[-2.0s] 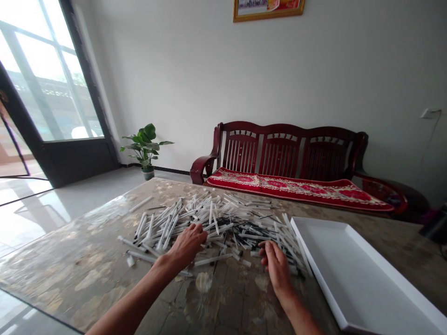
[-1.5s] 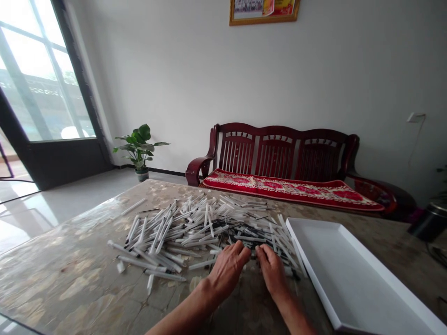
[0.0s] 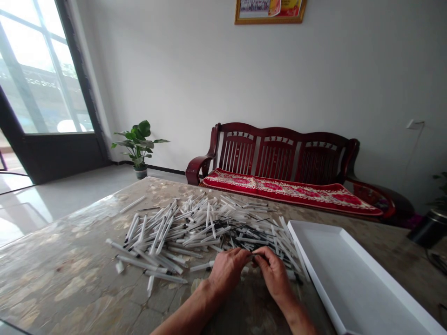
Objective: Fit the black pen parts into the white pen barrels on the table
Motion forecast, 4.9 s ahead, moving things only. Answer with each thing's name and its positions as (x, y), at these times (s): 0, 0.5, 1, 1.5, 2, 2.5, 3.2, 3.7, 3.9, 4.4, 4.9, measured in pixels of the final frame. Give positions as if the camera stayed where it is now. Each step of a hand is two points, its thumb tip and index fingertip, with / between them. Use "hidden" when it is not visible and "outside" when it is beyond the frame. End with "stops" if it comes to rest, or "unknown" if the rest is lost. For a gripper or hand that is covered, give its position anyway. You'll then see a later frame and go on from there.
white pen barrel: (251, 254) (250, 255) (250, 253) (252, 255) (251, 255) (246, 251) (248, 253) (249, 253) (235, 249) (224, 236) (234, 237)
left hand: (248, 261)/(250, 260) (245, 259)/(246, 257) (246, 259)/(246, 258) (246, 258)/(246, 258) (247, 259)/(246, 259) (244, 261)/(247, 254) (243, 256)/(245, 257) (243, 256)/(245, 257) (235, 246)/(239, 242) (223, 228)/(221, 228) (228, 232)/(223, 231)
right hand: (254, 254)/(253, 259) (255, 251)/(255, 261) (255, 252)/(254, 256) (255, 251)/(254, 260) (254, 252)/(253, 258) (255, 252)/(253, 253) (261, 252)/(257, 244) (261, 247)/(260, 252) (283, 241)/(280, 246) (277, 241)/(275, 246) (264, 244)/(255, 247)

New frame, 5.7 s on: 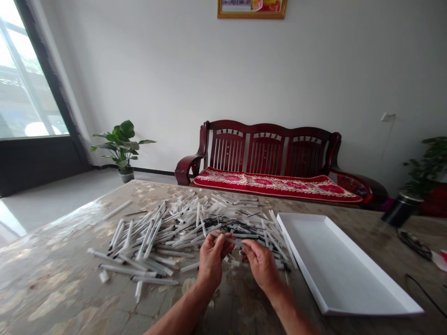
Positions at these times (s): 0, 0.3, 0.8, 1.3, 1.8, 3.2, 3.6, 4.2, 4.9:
white pen barrel: (227, 239) (229, 242) (223, 237) (206, 222) (165, 224) hidden hidden hidden hidden
white pen barrel: hidden hidden hidden hidden hidden (206, 246) (236, 252) (237, 250) (236, 247)
left hand: (225, 234)/(221, 234) (224, 234)/(228, 235) (224, 232)/(224, 235) (208, 227)/(211, 220) (168, 232)/(172, 220) (200, 253)/(208, 246) (226, 262)/(233, 254) (225, 257)/(232, 251) (225, 255)/(232, 250)
right hand: (243, 246)/(239, 245) (239, 250)/(239, 267) (234, 251)/(229, 261) (250, 248)/(247, 242) (252, 250)/(246, 245) (235, 262)/(227, 258) (248, 244)/(251, 260) (247, 246)/(248, 254) (248, 245)/(246, 243)

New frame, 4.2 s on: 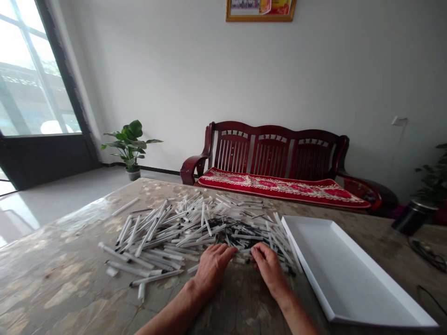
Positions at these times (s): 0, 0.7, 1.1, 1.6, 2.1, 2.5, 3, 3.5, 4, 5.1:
white pen barrel: (242, 251) (240, 248) (240, 248) (240, 249) (236, 243) (238, 245) (228, 239) (239, 248) (236, 247) (216, 233)
left hand: (229, 257)/(237, 252) (229, 255)/(237, 250) (229, 255)/(237, 251) (231, 255)/(237, 250) (227, 248)/(229, 247) (230, 248)/(231, 249) (222, 243)/(225, 241) (235, 255)/(237, 252) (229, 243)/(229, 241) (220, 236)/(220, 235)
right hand: (251, 247)/(252, 256) (252, 246)/(250, 245) (252, 244)/(249, 244) (251, 243)/(251, 255) (258, 244)/(256, 240) (253, 243)/(249, 242) (280, 235)/(277, 241) (250, 248)/(245, 246) (250, 246)/(254, 259) (249, 250)/(245, 250)

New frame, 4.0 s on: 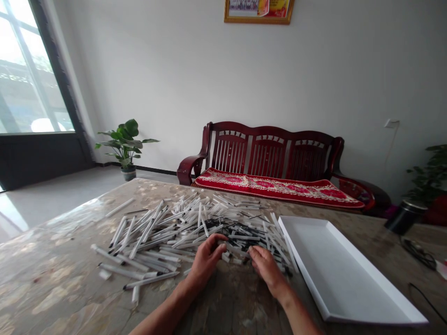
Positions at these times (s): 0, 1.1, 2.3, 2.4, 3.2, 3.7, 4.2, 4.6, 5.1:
white pen barrel: (233, 248) (212, 234) hidden hidden hidden hidden hidden hidden hidden
white pen barrel: hidden hidden hidden hidden hidden (161, 206) (216, 220) (231, 231) (225, 226)
left hand: (226, 244)/(226, 242) (217, 237)/(217, 236) (178, 215)/(175, 207) (172, 216)/(166, 210) (164, 220)/(163, 217) (158, 212)/(166, 206) (219, 216)/(213, 213) (229, 224)/(227, 223) (226, 222)/(223, 226)
right hand: (247, 246)/(251, 260) (246, 251)/(242, 250) (223, 287)/(211, 271) (217, 293)/(204, 274) (184, 250)/(177, 239) (193, 243)/(188, 236) (240, 236)/(233, 239) (244, 239)/(241, 236) (249, 237)/(244, 234)

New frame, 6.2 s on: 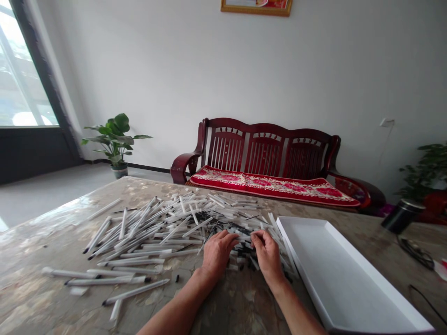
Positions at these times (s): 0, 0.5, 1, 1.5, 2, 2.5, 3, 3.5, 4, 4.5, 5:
white pen barrel: (237, 237) (225, 226) (230, 229) (227, 229) (226, 229) (226, 229) (224, 230) (225, 229) (225, 228) (224, 228) (221, 226)
left hand: (236, 240)/(239, 238) (231, 230)/(223, 216) (230, 225)/(229, 230) (229, 226)/(227, 228) (230, 226)/(227, 228) (229, 227)/(227, 228) (226, 226)/(225, 227) (228, 227)/(227, 229) (229, 227)/(227, 228) (230, 227)/(228, 228) (225, 223)/(223, 224)

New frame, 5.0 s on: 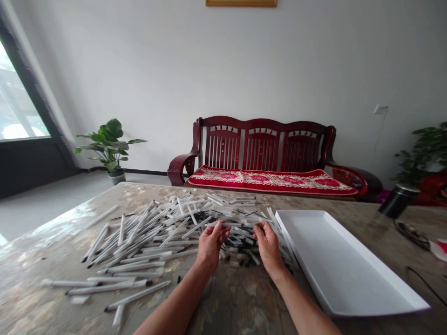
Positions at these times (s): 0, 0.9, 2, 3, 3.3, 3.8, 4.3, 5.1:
white pen barrel: (219, 224) (190, 215) hidden hidden hidden hidden hidden hidden
white pen barrel: hidden hidden hidden hidden hidden (199, 244) (228, 237) (233, 246)
pile of white pen barrels: (140, 243) (140, 243) (144, 243) (157, 230) stops
left hand: (223, 221)/(221, 223) (195, 218)/(192, 210) (149, 281)/(142, 249) (201, 279)/(197, 243) (204, 249)/(201, 223) (195, 246)/(199, 242) (228, 245)/(228, 246) (229, 249)/(237, 250)
right hand: (255, 226)/(253, 228) (250, 240)/(245, 238) (245, 244)/(238, 247) (246, 245)/(237, 248) (247, 245)/(237, 248) (247, 245)/(237, 248) (243, 240)/(238, 238) (238, 246)/(236, 251)

